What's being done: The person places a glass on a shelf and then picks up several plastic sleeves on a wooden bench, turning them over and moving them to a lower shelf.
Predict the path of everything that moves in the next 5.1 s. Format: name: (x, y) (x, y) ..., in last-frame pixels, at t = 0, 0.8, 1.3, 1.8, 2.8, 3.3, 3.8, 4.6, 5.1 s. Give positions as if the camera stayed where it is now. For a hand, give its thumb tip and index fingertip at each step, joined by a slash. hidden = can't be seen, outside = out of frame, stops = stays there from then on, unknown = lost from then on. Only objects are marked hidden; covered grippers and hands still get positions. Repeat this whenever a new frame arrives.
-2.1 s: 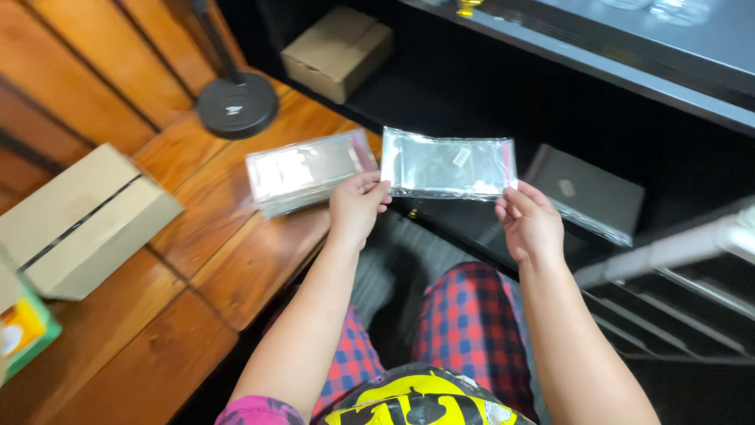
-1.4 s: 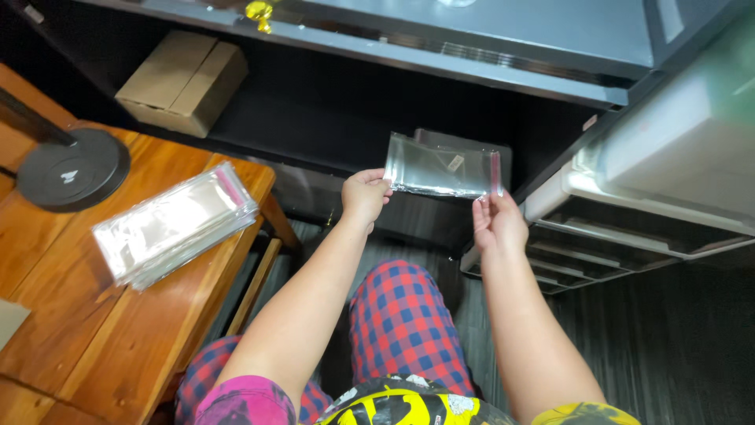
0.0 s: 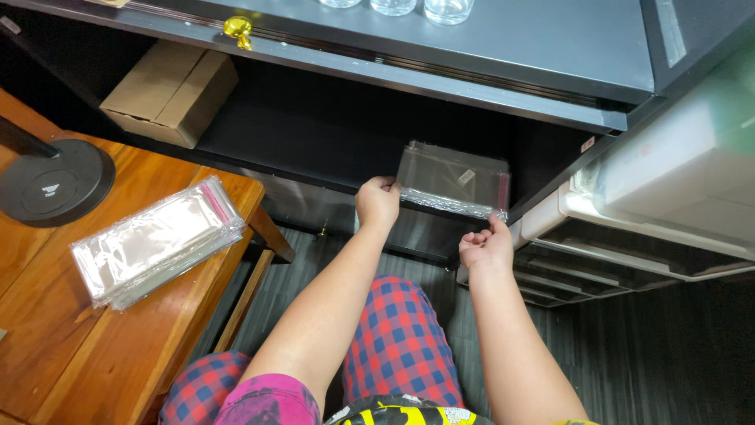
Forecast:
clear plastic sleeve pack with pink strip: (157, 238) (157, 238) (157, 238) (151, 236) (137, 247) (135, 247) (135, 243) (321, 194) (428, 183)
left hand: (399, 185)/(394, 180) (225, 229)/(225, 223) (69, 280)/(60, 276) (96, 284)/(81, 277) (74, 300)/(61, 292) (72, 299)/(61, 291) (70, 298)/(58, 289) (260, 219)/(250, 204) (372, 194)/(364, 179)
right hand: (492, 216)/(490, 228) (348, 212)/(356, 206) (242, 208)/(244, 198) (223, 218)/(231, 204) (201, 231)/(213, 215) (200, 231)/(207, 223) (204, 230)/(212, 220) (382, 210)/(389, 198) (484, 211)/(484, 201)

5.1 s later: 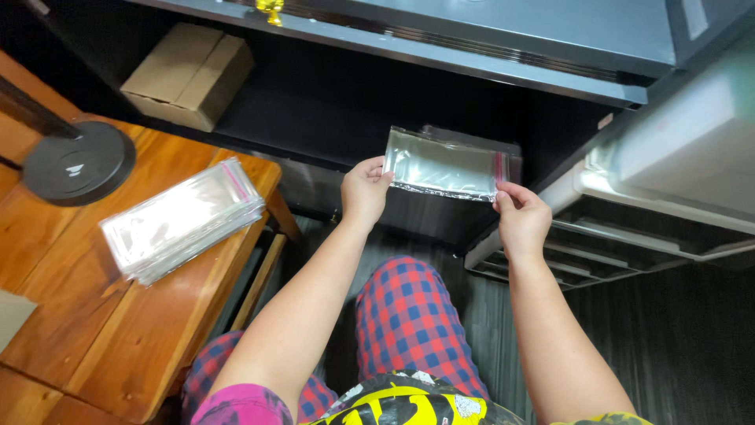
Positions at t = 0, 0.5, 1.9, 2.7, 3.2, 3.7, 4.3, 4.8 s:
clear plastic sleeve pack with pink strip: (446, 165) (466, 161) (459, 168) stops
clear plastic sleeve pack with pink strip: (181, 217) (181, 217) (181, 217) (181, 217) (176, 207) (169, 213) stops
left hand: (391, 175)/(384, 161) (413, 166)/(406, 152) (345, 183)/(344, 174) (103, 260)/(85, 250) (127, 257)/(113, 247) (115, 260)/(105, 255) (112, 265)/(101, 263) (115, 271)/(99, 263)
right hand: (500, 192)/(501, 183) (509, 191)/(511, 182) (408, 200)/(417, 184) (261, 193)/(257, 183) (242, 194)/(248, 185) (236, 201)/(244, 188) (227, 211)/(238, 201) (239, 210)/(244, 199)

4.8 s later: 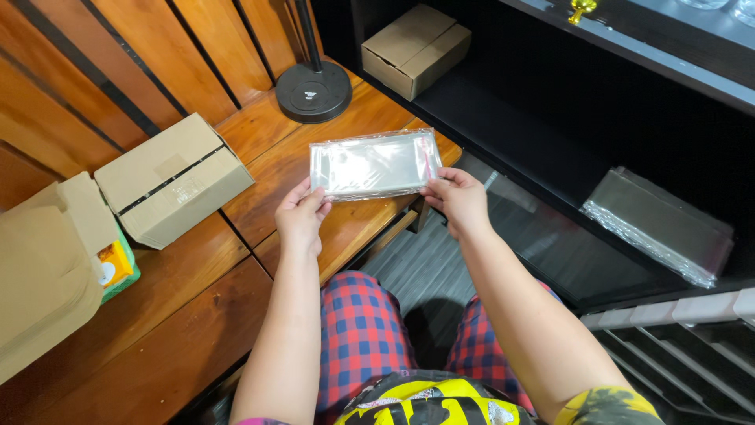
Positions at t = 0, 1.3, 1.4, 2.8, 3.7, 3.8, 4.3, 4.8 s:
clear plastic sleeve pack with pink strip: (373, 165) (640, 207) (644, 209) (645, 216) stops
left hand: (322, 189)/(310, 179) (575, 196)/(568, 181) (581, 196)/(575, 181) (589, 189)/(577, 177) (320, 166)/(316, 159) (320, 170)/(316, 162) (328, 174)/(321, 166) (325, 176)/(318, 170)
right hand: (430, 180)/(435, 172) (692, 257)/(700, 252) (695, 260)/(702, 257) (686, 257)/(662, 266) (435, 166)/(444, 158) (428, 166)/(437, 156) (423, 162)/(432, 155) (425, 162)/(430, 162)

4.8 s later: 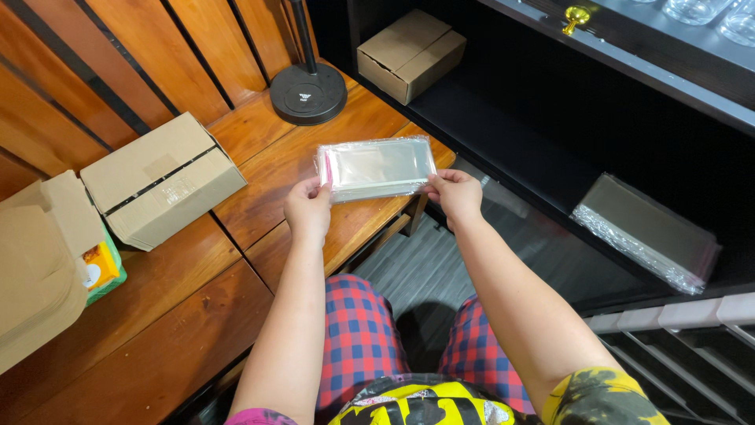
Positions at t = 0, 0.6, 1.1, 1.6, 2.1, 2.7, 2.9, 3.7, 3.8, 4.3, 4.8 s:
clear plastic sleeve pack with pink strip: (375, 166) (375, 166) (385, 168) (478, 178) (608, 202) (653, 216) (654, 221) (645, 224) stops
left hand: (329, 187)/(321, 180) (330, 180)/(319, 176) (339, 185)/(326, 177) (423, 190)/(413, 176) (547, 198)/(542, 180) (592, 202)/(589, 187) (593, 204)/(589, 190) (591, 212)/(583, 199) (590, 213)/(581, 199) (583, 205)/(569, 193) (492, 204)/(491, 195)
right hand: (431, 175)/(434, 175) (426, 176)/(432, 178) (437, 183)/(443, 181) (534, 210)/(540, 206) (660, 255)/(667, 253) (700, 274)/(704, 275) (705, 274)/(708, 276) (697, 275)/(680, 280) (698, 272)/(682, 279) (682, 264)/(655, 271) (569, 211)/(555, 220)

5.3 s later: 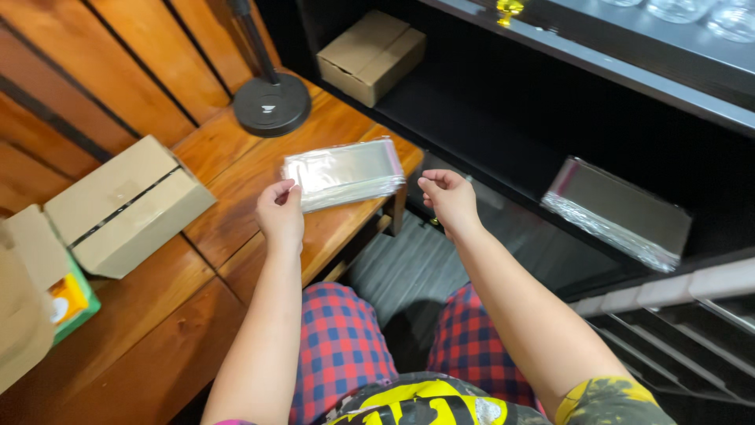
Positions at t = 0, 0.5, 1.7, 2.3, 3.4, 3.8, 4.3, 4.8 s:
clear plastic sleeve pack with pink strip: (343, 171) (342, 167) (338, 174) (337, 172) (554, 181) (615, 190) (627, 200) (625, 203)
left hand: (300, 188)/(295, 182) (302, 196)/(291, 188) (292, 197)/(281, 194) (291, 198)/(279, 192) (487, 186)/(480, 170) (547, 184)/(542, 170) (565, 187)/(559, 173) (567, 191)/(560, 179)
right hand: (419, 180)/(425, 176) (396, 170)/(404, 166) (392, 174)/(399, 172) (391, 175)/(394, 174) (611, 223)/(619, 223) (669, 238)/(674, 240) (684, 245)/(689, 245) (682, 246)/(671, 253)

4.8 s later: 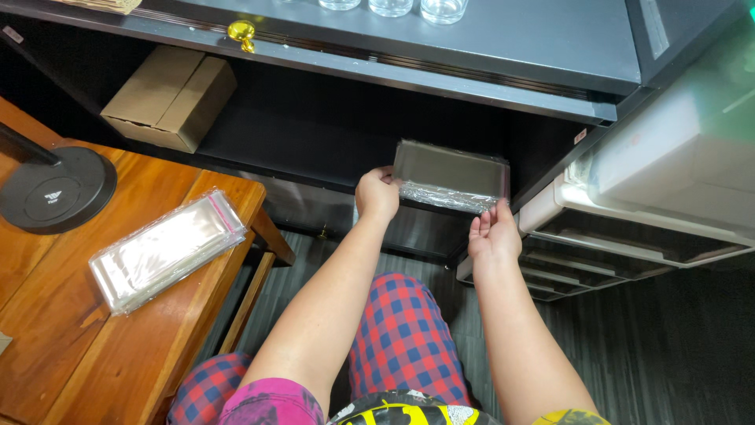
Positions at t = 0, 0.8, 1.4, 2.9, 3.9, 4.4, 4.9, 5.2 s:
clear plastic sleeve pack with pink strip: (168, 250) (168, 250) (168, 250) (158, 245) (171, 236) (336, 184) (443, 160) (452, 161)
left hand: (402, 183)/(394, 173) (375, 195)/(370, 188) (142, 262)/(135, 253) (107, 294)/(99, 293) (110, 286)/(103, 282) (278, 212)/(270, 199) (385, 174)/(376, 161) (395, 170)/(387, 158)
right hand: (503, 199)/(499, 208) (489, 196)/(469, 216) (314, 190)/(321, 208) (222, 226)/(229, 221) (245, 220)/(250, 214) (400, 197)/(407, 193) (500, 189)/(504, 187) (506, 188)/(508, 186)

